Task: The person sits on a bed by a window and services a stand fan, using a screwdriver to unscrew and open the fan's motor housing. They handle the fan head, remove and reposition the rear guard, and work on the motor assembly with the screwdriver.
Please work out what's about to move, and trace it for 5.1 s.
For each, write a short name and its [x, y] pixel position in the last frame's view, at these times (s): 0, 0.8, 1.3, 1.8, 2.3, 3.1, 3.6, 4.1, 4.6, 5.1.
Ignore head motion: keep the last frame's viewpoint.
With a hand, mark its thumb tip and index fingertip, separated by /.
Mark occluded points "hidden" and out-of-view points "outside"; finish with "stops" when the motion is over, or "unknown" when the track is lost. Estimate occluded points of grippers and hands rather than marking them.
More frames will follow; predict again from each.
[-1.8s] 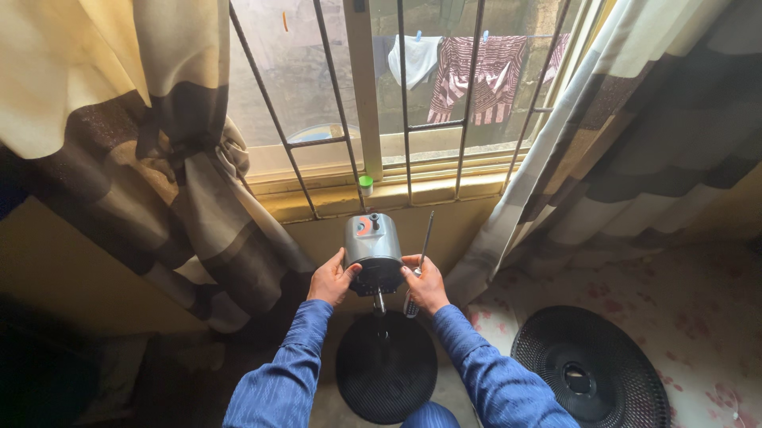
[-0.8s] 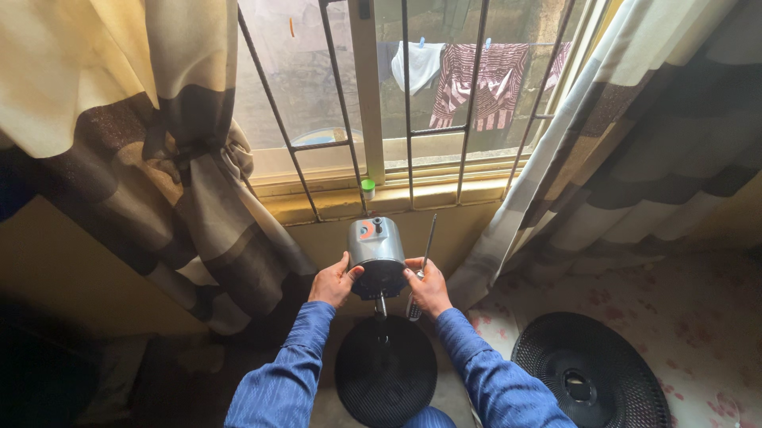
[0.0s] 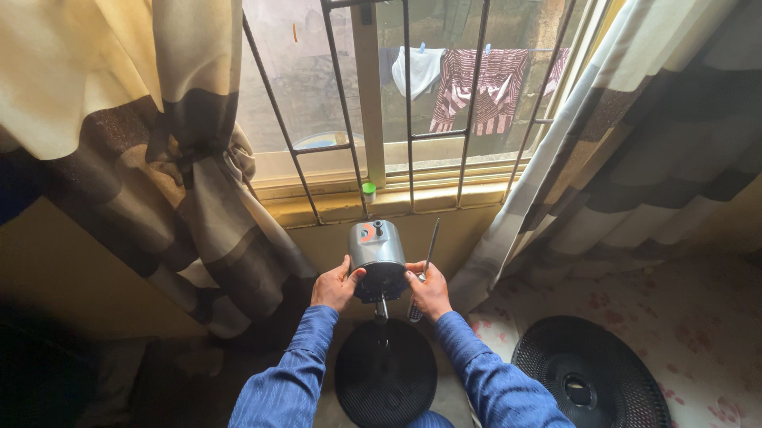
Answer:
red-handled screwdriver: [425, 272] [424, 271] [425, 275] [430, 284] [453, 330] [481, 418] [462, 404] [446, 393] [434, 383] [433, 386]
small metal screws: hidden hidden hidden hidden [334, 335] [365, 380] hidden hidden hidden hidden
left hand: [367, 267]/[349, 251] [367, 266]/[348, 250] [367, 272]/[346, 253] [342, 254]/[347, 251] [329, 326]/[337, 303] [357, 361]/[360, 345] [363, 361]/[364, 340] [359, 351]/[360, 339] [349, 338]/[359, 332] [361, 334]/[372, 340]
right hand: [405, 269]/[406, 264] [402, 266]/[405, 261] [405, 270]/[407, 264] [410, 280]/[411, 269] [433, 332]/[433, 326] [469, 414]/[463, 380] unknown

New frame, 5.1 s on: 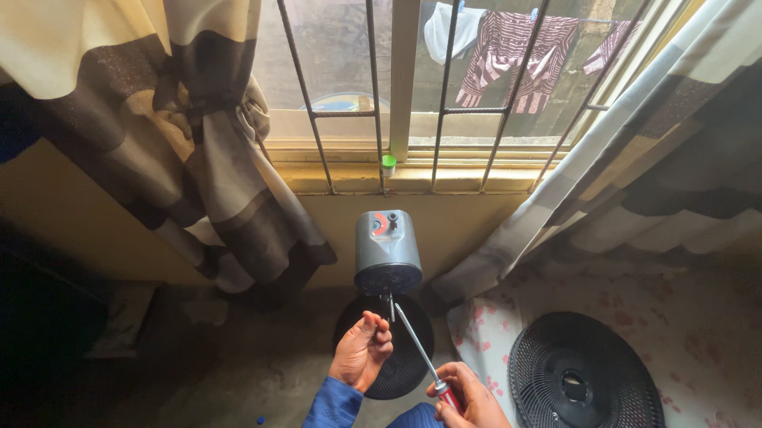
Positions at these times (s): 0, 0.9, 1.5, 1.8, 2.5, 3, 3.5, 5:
red-handled screwdriver: [433, 372] [431, 379] [425, 377] [429, 367] [426, 379] [430, 385] [438, 394] [447, 388]
small metal screws: hidden hidden hidden hidden [364, 333] [373, 335] [379, 335] [384, 345]
left hand: [366, 315]/[377, 322] [370, 322]/[375, 316] [364, 318]/[369, 309] [358, 316]/[364, 307] [355, 316]/[361, 312] [358, 319]/[379, 306] [361, 318]/[383, 304] [372, 320]/[391, 310]
right hand: [443, 406]/[438, 376] [441, 411]/[437, 384] [435, 413]/[432, 378] [440, 415]/[436, 378] [444, 426]/[442, 385] outside/[445, 391] outside/[455, 396] [475, 427]/[465, 389]

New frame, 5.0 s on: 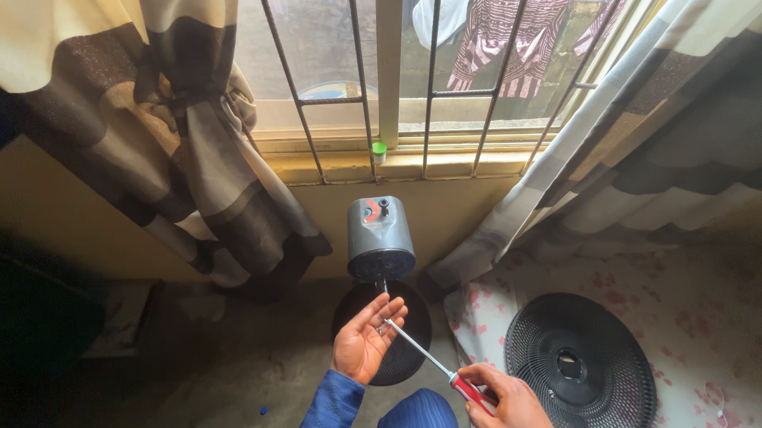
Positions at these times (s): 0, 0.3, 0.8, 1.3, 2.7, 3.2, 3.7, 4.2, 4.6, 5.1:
red-handled screwdriver: [444, 370] [445, 370] [444, 370] [443, 365] [437, 369] [427, 356] [454, 309] [432, 245] [422, 247] [422, 243]
left hand: [368, 307]/[386, 296] [381, 318]/[391, 305] [375, 319]/[389, 305] [375, 308]/[392, 314] [381, 310]/[388, 310] [373, 291]/[386, 293] [344, 231]/[345, 237] [329, 234]/[338, 235] [358, 236]/[350, 239] [370, 253]/[346, 215]
right hand: [471, 405]/[462, 370] [471, 405]/[462, 371] [469, 406]/[459, 371] [468, 404]/[459, 368] [460, 393]/[454, 375] [448, 397]/[442, 367] [446, 337]/[445, 314] [416, 268]/[428, 251] [403, 268]/[417, 241] [406, 260]/[413, 233]

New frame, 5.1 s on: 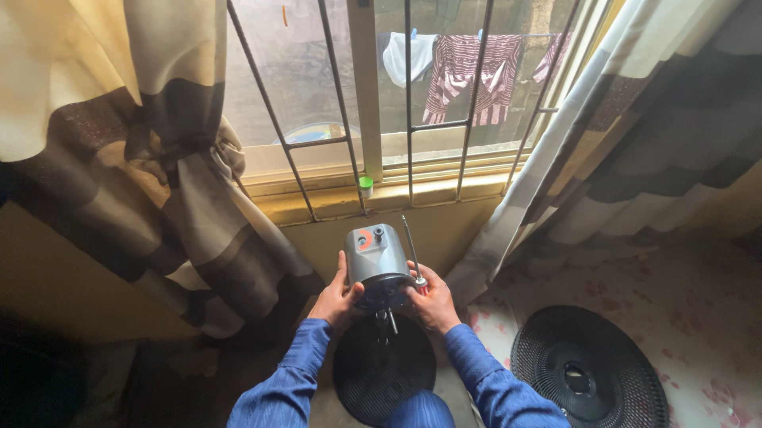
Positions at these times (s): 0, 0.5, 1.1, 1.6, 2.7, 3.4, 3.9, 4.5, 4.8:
grey fan motor housing: [376, 253] [378, 257] [378, 259] [377, 258] [378, 250] [379, 244] [376, 238] [375, 249] [374, 253]
left hand: [367, 284]/[339, 248] [378, 302]/[343, 248] [375, 309]/[353, 251] [370, 304]/[349, 253] [369, 298]/[349, 245] [370, 293]/[347, 242] [373, 294]/[347, 237] [372, 303]/[350, 247] [373, 307]/[350, 254]

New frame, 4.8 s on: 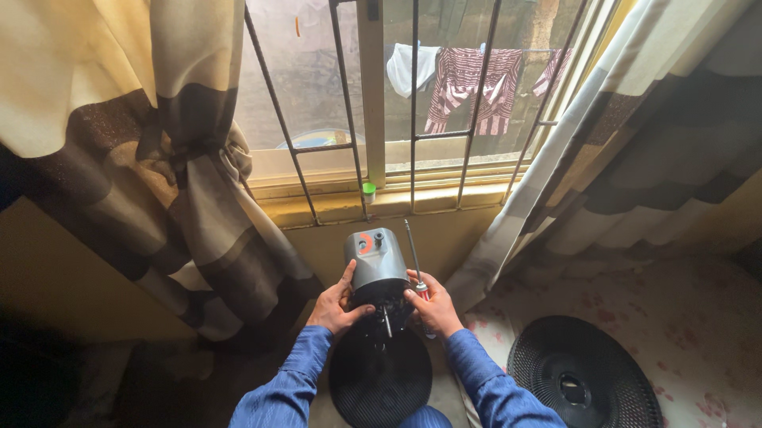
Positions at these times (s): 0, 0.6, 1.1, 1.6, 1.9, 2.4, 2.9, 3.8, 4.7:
left hand: [373, 311]/[351, 258] [368, 318]/[335, 279] [353, 315]/[350, 304] [374, 317]/[328, 276] [372, 327]/[330, 265] [375, 316]/[342, 265] [374, 307]/[339, 261] [370, 321]/[337, 283] [376, 319]/[345, 284]
right hand: [405, 291]/[407, 270] [409, 307]/[417, 294] [410, 299]/[410, 292] [408, 297]/[411, 290] [421, 301]/[417, 272] [415, 304]/[410, 273] [409, 298]/[407, 266] [407, 303]/[414, 291] [412, 300]/[414, 284]

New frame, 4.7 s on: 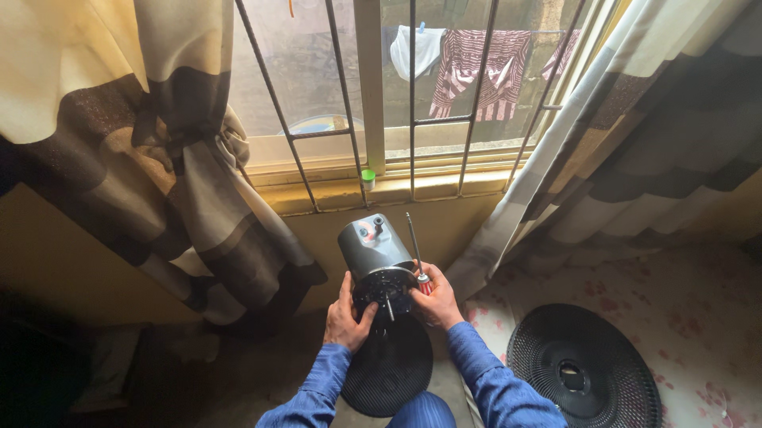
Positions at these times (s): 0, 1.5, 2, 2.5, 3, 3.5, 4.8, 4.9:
left hand: [375, 306]/[344, 271] [370, 295]/[342, 261] [369, 295]/[339, 259] [370, 298]/[341, 258] [367, 295]/[344, 258] [364, 288]/[350, 256] [363, 275]/[346, 257] [363, 275]/[346, 257]
right hand: [410, 288]/[413, 272] [402, 287]/[403, 254] [403, 283]/[404, 260] [408, 280]/[409, 270] [409, 278]/[413, 272] [410, 275]/[416, 269] [407, 268]/[415, 267] [407, 268]/[415, 266]

